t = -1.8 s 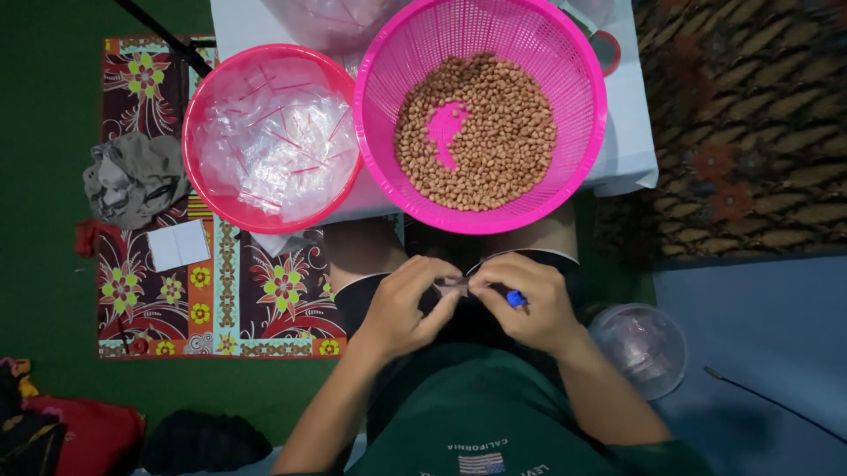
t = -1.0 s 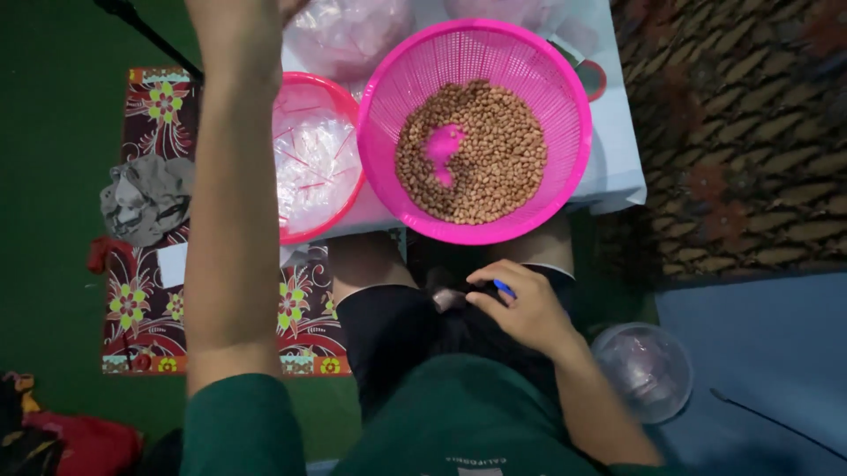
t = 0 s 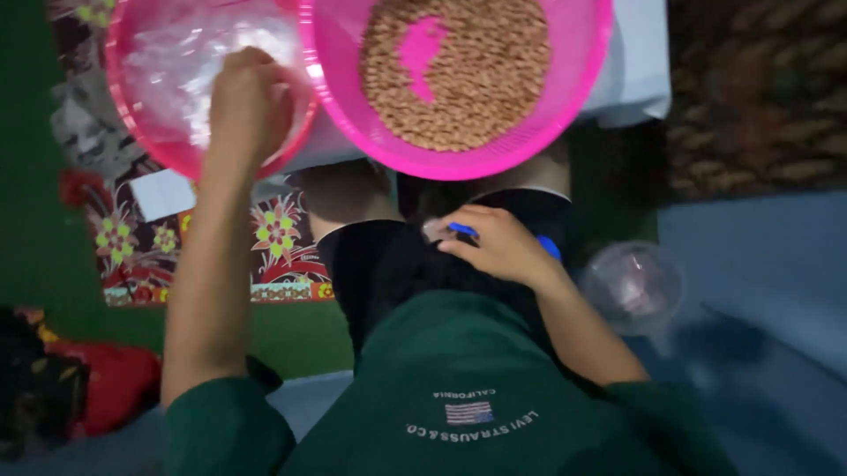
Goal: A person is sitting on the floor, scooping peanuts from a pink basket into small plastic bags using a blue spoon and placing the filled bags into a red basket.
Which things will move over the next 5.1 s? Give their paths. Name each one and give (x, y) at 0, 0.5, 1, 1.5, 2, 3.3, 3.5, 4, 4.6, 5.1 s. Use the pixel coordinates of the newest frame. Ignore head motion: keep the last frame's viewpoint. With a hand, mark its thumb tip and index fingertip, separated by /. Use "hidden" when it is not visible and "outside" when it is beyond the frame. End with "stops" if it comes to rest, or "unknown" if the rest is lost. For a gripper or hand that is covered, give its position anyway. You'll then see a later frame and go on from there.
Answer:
blue plastic spoon: (496, 237) (508, 250) (507, 254) (502, 238) (493, 231) (510, 232) (512, 228) (516, 232) (596, 148) (512, 101)
small clear zip bag: hidden (202, 83) (434, 231) (429, 230) (440, 232) (454, 225) (455, 226) (455, 227) (351, 98) (370, 84)
left hand: (277, 94)/(295, 90) (227, 73)/(201, 58) (451, 251)/(450, 242) (452, 252)/(442, 204) (439, 238)/(439, 222) (443, 226)/(447, 234) (448, 251)/(453, 238) (443, 244)/(441, 244) (325, 145)/(313, 129) (375, 116)/(363, 104)
right hand: (448, 249)/(439, 230) (453, 258)/(448, 243) (458, 242)/(463, 221) (452, 233)/(446, 230) (456, 227)/(453, 226) (464, 222)/(465, 226) (468, 227)/(470, 230) (488, 219)/(473, 209) (721, 158)/(681, 144) (537, 148)/(531, 120)

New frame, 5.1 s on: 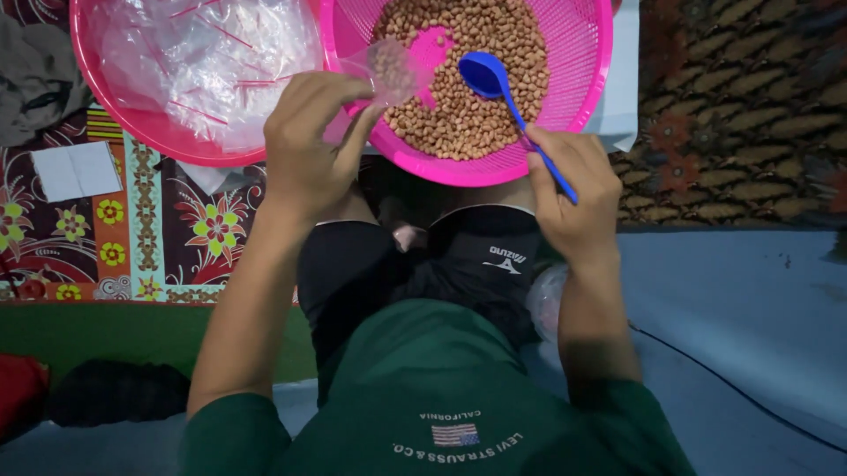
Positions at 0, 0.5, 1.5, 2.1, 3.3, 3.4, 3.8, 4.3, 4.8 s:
blue plastic spoon: (512, 111) (514, 111) (490, 113) (557, 183) (476, 223) (475, 222) (479, 226) (494, 229) (513, 217)
small clear zip bag: (380, 74) (380, 72) (406, 95) (394, 103) (417, 237) (416, 236) (418, 232) (423, 238) outside
left hand: (379, 107)/(371, 93) (370, 109)/(368, 87) (397, 109)/(374, 66) (393, 120)/(396, 99) (415, 231)/(417, 226) (413, 227)/(417, 218) (412, 222)/(414, 224) (421, 229)/(425, 228) outside
right hand: (530, 157)/(529, 131) (545, 148)/(544, 124) (541, 186)/(544, 158) (660, 309)/(633, 251) (429, 230)/(426, 223) (430, 228)/(428, 221) (432, 218)/(428, 221) (429, 228)/(432, 234) (465, 223)/(464, 210)

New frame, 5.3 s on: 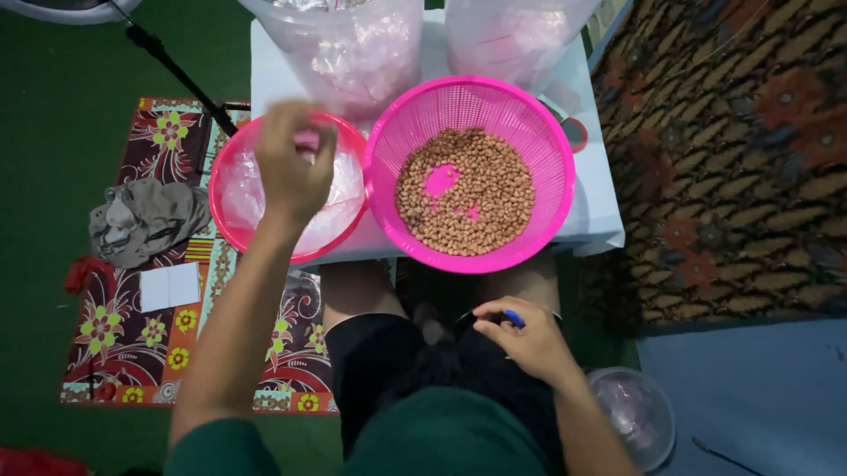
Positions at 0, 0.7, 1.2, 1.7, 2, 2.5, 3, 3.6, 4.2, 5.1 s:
blue plastic spoon: (513, 319) (491, 322) (486, 325) (489, 329) (500, 323) (496, 330) (516, 321) (492, 327) (495, 325) (492, 343)
small clear zip bag: hidden hidden (323, 208) (436, 326) (442, 324) (439, 308) (446, 315) (445, 324) (440, 303) (439, 309)
left hand: (331, 121)/(321, 131) (331, 215)/(335, 212) (311, 195)/(314, 190) (426, 319)/(432, 318) (428, 306)/(448, 309) (428, 309)/(426, 305) (424, 309)/(419, 282) (436, 330)/(439, 323) (442, 328)/(442, 328) (449, 327)/(448, 327)
right hand: (480, 327)/(478, 320) (465, 336)/(459, 327) (458, 341)/(452, 329) (454, 353)/(445, 305) (464, 329)/(462, 326) (460, 340)/(461, 333) (477, 316)/(475, 308) (459, 328)/(455, 316) (458, 327)/(460, 319) (450, 321)/(453, 315)

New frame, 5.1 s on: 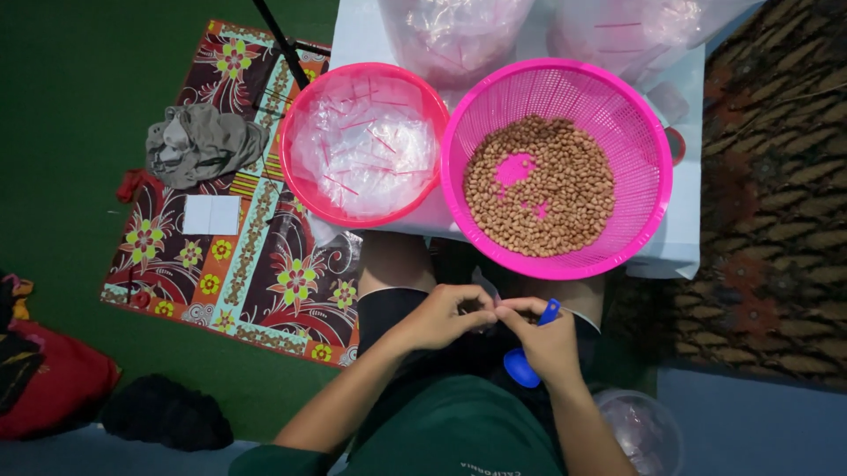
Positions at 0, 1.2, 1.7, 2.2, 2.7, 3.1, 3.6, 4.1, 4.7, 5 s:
blue plastic spoon: (533, 344) (540, 317) (646, 284) (570, 236) (570, 242) (591, 238) (545, 237) (656, 362) (576, 338) (567, 340)
small clear zip bag: (484, 297) (494, 324) (455, 216) (486, 194) (484, 200) (484, 205) (494, 205) (505, 247) (524, 315) (520, 316)
left hand: (493, 319)/(491, 318) (480, 337)/(479, 330) (437, 240)/(433, 217) (463, 217)/(468, 196) (471, 215)/(475, 200) (484, 217)/(484, 209) (491, 221)/(483, 197) (510, 262)/(502, 249) (513, 312)/(522, 306) (517, 312)/(521, 311)
right hand: (494, 313)/(497, 306) (515, 327)/(512, 318) (761, 316)/(710, 292) (591, 275)/(590, 255) (601, 273)/(593, 254) (636, 272)/(627, 255) (571, 306)/(572, 287) (731, 421)/(715, 404) (531, 315)/(533, 309) (528, 312)/(528, 314)

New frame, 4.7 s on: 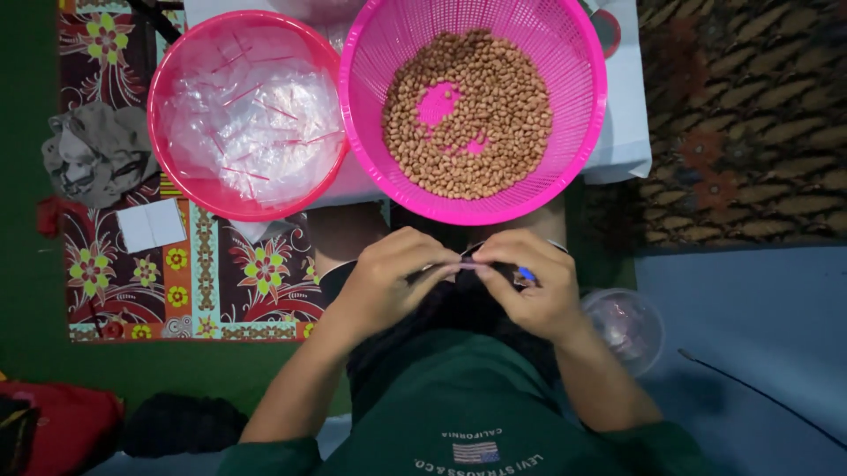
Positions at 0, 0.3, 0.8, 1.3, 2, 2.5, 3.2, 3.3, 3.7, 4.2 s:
blue plastic spoon: (525, 275) (517, 279) (525, 273) (545, 261) (510, 265) (507, 267) (520, 272) (512, 277) (506, 261) (518, 277)
small clear zip bag: hidden hidden hidden hidden hidden (273, 97) (451, 269) (454, 273) (457, 262) (463, 241)
left hand: (453, 265)/(460, 258) (458, 264)/(462, 261) (462, 263)/(466, 258) outside (297, 126)/(267, 82) (263, 88)/(268, 82) (440, 265)/(447, 247) (438, 274)/(447, 262) (450, 275)/(444, 271) (413, 288)/(402, 263)
right hand: (474, 262)/(474, 256) (470, 260)/(471, 262) (477, 256)/(479, 258) (501, 265)/(508, 225) (475, 278)/(472, 254) (475, 279)/(471, 259) (468, 269)/(471, 262) (464, 267)/(466, 263) (451, 271)/(467, 260) (482, 253)/(482, 250)

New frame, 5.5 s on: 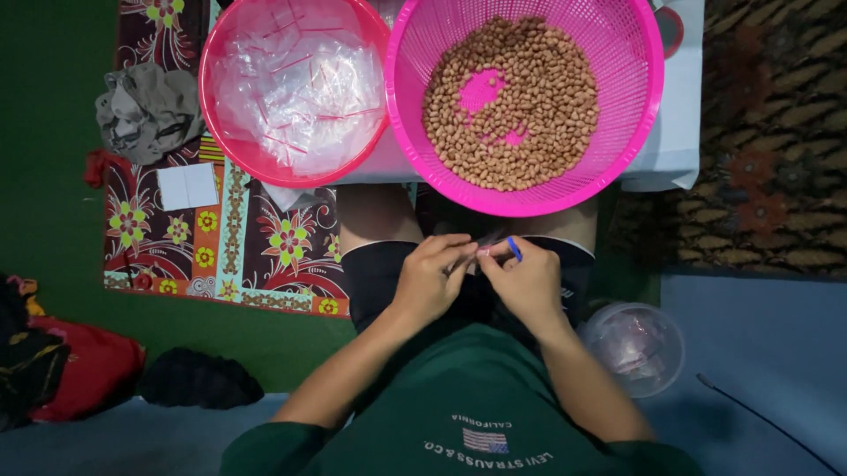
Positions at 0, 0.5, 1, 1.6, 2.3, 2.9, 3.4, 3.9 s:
blue plastic spoon: (515, 251) (517, 257) (546, 278) (550, 137) (520, 147) (550, 138) (557, 138) (506, 164)
small clear zip bag: (482, 251) (479, 244) (474, 270) (429, 125) (420, 123) (428, 126) (433, 129) (448, 125)
left hand: (469, 257)/(474, 249) (467, 244)/(467, 259) (468, 283)/(474, 277) (413, 147)/(409, 129) (409, 144)/(406, 125) (423, 144)/(420, 136) (427, 141)/(426, 132) (444, 139)/(423, 110)
right hand: (486, 256)/(491, 252) (483, 264)/(487, 259) (498, 294)/(500, 268) (571, 174)/(580, 149) (543, 170)/(544, 150) (579, 170)/(582, 148) (589, 170)/(593, 149) (531, 230)/(539, 214)

